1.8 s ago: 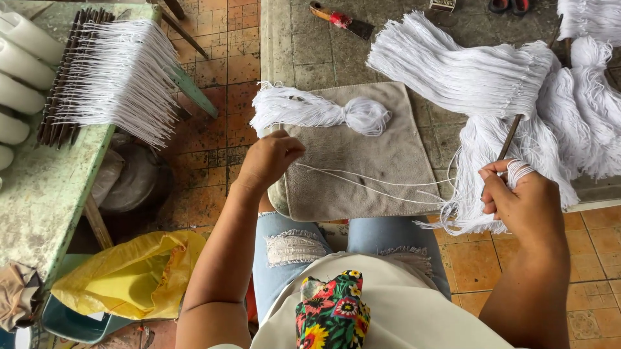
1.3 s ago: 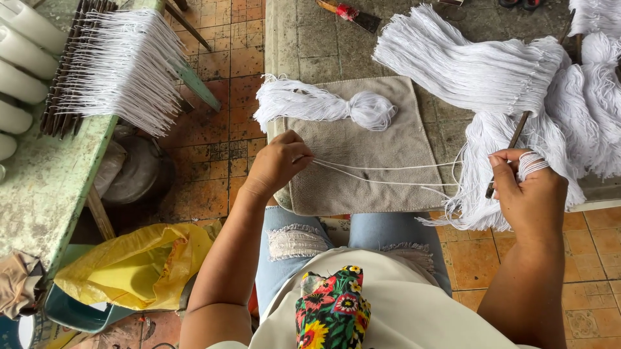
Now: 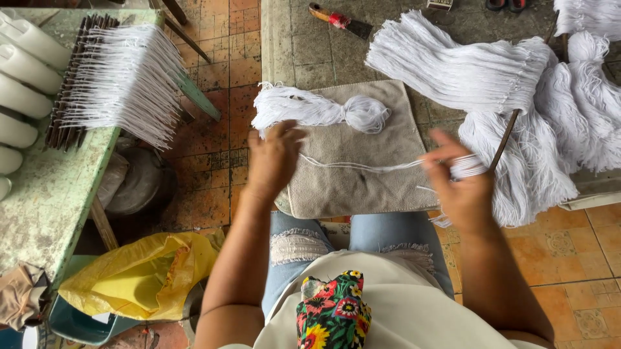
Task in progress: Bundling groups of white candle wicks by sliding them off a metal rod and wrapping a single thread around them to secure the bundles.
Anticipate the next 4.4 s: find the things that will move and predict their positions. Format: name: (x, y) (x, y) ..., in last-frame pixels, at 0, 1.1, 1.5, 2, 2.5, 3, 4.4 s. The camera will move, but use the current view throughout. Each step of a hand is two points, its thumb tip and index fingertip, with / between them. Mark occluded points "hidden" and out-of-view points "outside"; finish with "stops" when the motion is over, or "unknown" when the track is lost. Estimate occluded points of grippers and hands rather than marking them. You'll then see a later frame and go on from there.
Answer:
small bunch of white wicks: (467, 167) (416, 164) (424, 168) (420, 174) (406, 190) (571, 152) (402, 122)
single white wick thread: (364, 167) (382, 155) (390, 170) (395, 169) (323, 183) hidden hidden
left hand: (301, 144)/(310, 143) (382, 158)/(380, 156) (384, 171)/(382, 167) (387, 171)/(385, 166) (400, 195)/(401, 193) (366, 236)/(369, 236) (332, 120)/(349, 101)
right hand: (428, 162)/(432, 153) (387, 166)/(389, 164) (393, 161)/(394, 162) (416, 161)/(410, 169) (376, 207)/(382, 157) (591, 119)/(583, 123) (375, 140)/(383, 132)

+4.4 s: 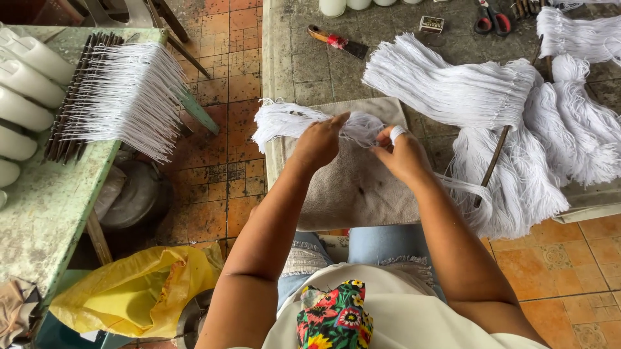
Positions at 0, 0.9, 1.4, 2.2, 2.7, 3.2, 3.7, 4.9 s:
small bunch of white wicks: (398, 134) (560, 206) (472, 163) (490, 169) (536, 156) (538, 166) (545, 170) (434, 195)
single white wick thread: hidden hidden (403, 172) (403, 183) (410, 164) (404, 172) (402, 173) (376, 176)
left hand: (329, 132)/(346, 114) (337, 130)/(352, 110) (367, 164)/(361, 173) (364, 171)/(368, 152) (330, 149)/(333, 156) (323, 148)/(322, 143) (323, 161)/(319, 161) (395, 185)/(395, 158)
right hand: (372, 151)/(379, 143) (565, 168)/(569, 174) (441, 166)/(441, 169) (457, 168)/(457, 168) (507, 154)/(507, 155) (509, 162)/(507, 163) (512, 159)/(513, 164) (388, 173)/(398, 158)

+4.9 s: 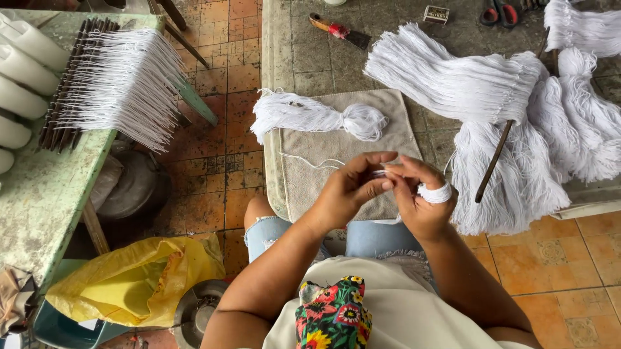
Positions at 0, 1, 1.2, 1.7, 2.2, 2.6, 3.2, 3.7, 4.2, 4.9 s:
small bunch of white wicks: (435, 193) (418, 176) (419, 180) (421, 178) (399, 190) (527, 178) (395, 122) (476, 177) (427, 180) (496, 197)
single white wick thread: hidden hidden hidden hidden hidden hidden hidden (427, 133) (404, 198) (388, 178)
left hand: (395, 182)/(396, 154) (377, 164)/(376, 161) (378, 166)/(378, 164) (381, 171)/(378, 167) (388, 172)/(387, 168) (366, 170)/(367, 169) (351, 125)/(355, 107) (346, 126)/(348, 96) (417, 170)/(426, 134) (312, 145)/(311, 149)
right hand: (388, 170)/(400, 155) (385, 172)/(388, 170) (388, 170)/(389, 171) (389, 170)/(390, 169) (382, 210)/(378, 197) outside/(613, 166) (378, 133)/(383, 129) (543, 159)/(542, 157) (412, 190)/(406, 184) (465, 204)/(462, 203)

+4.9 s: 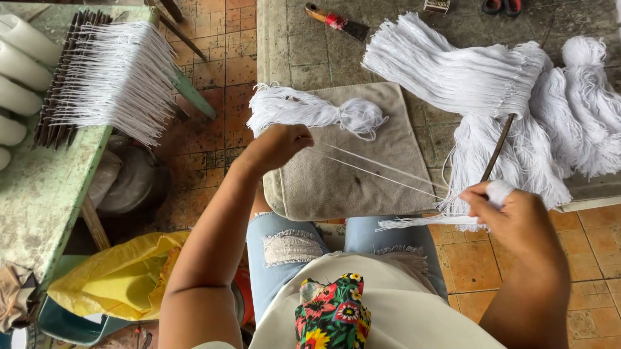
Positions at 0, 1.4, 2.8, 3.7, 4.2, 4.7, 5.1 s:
small bunch of white wicks: (498, 193) (543, 192) (417, 173) (408, 186) (500, 170) (416, 136) (387, 122)
single white wick thread: (388, 174) (387, 152) (383, 169) (390, 176) hidden hidden hidden
left hand: (311, 141)/(310, 144) (272, 135)/(269, 135) (377, 169)/(378, 166) (383, 174)/(382, 171) (396, 218)/(395, 220) (350, 171)/(354, 167) (335, 127)/(351, 106)
right hand: (466, 200)/(464, 199) (511, 170)/(523, 171) (387, 171)/(387, 173) (416, 179)/(409, 186) (549, 153)/(531, 100) (391, 147)/(391, 140) (368, 135)/(374, 134)

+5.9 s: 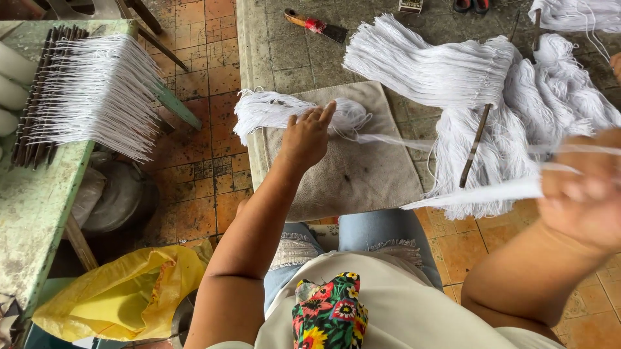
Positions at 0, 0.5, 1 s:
small bunch of white wicks: (509, 189) (425, 160) (521, 161)
single white wick thread: (437, 144) (390, 173) (390, 175)
left hand: (323, 129)/(333, 100) (391, 176)/(396, 167) (282, 154)/(283, 154)
right hand: (603, 168)/(600, 180) (396, 170)/(396, 173) (491, 160)/(489, 163)

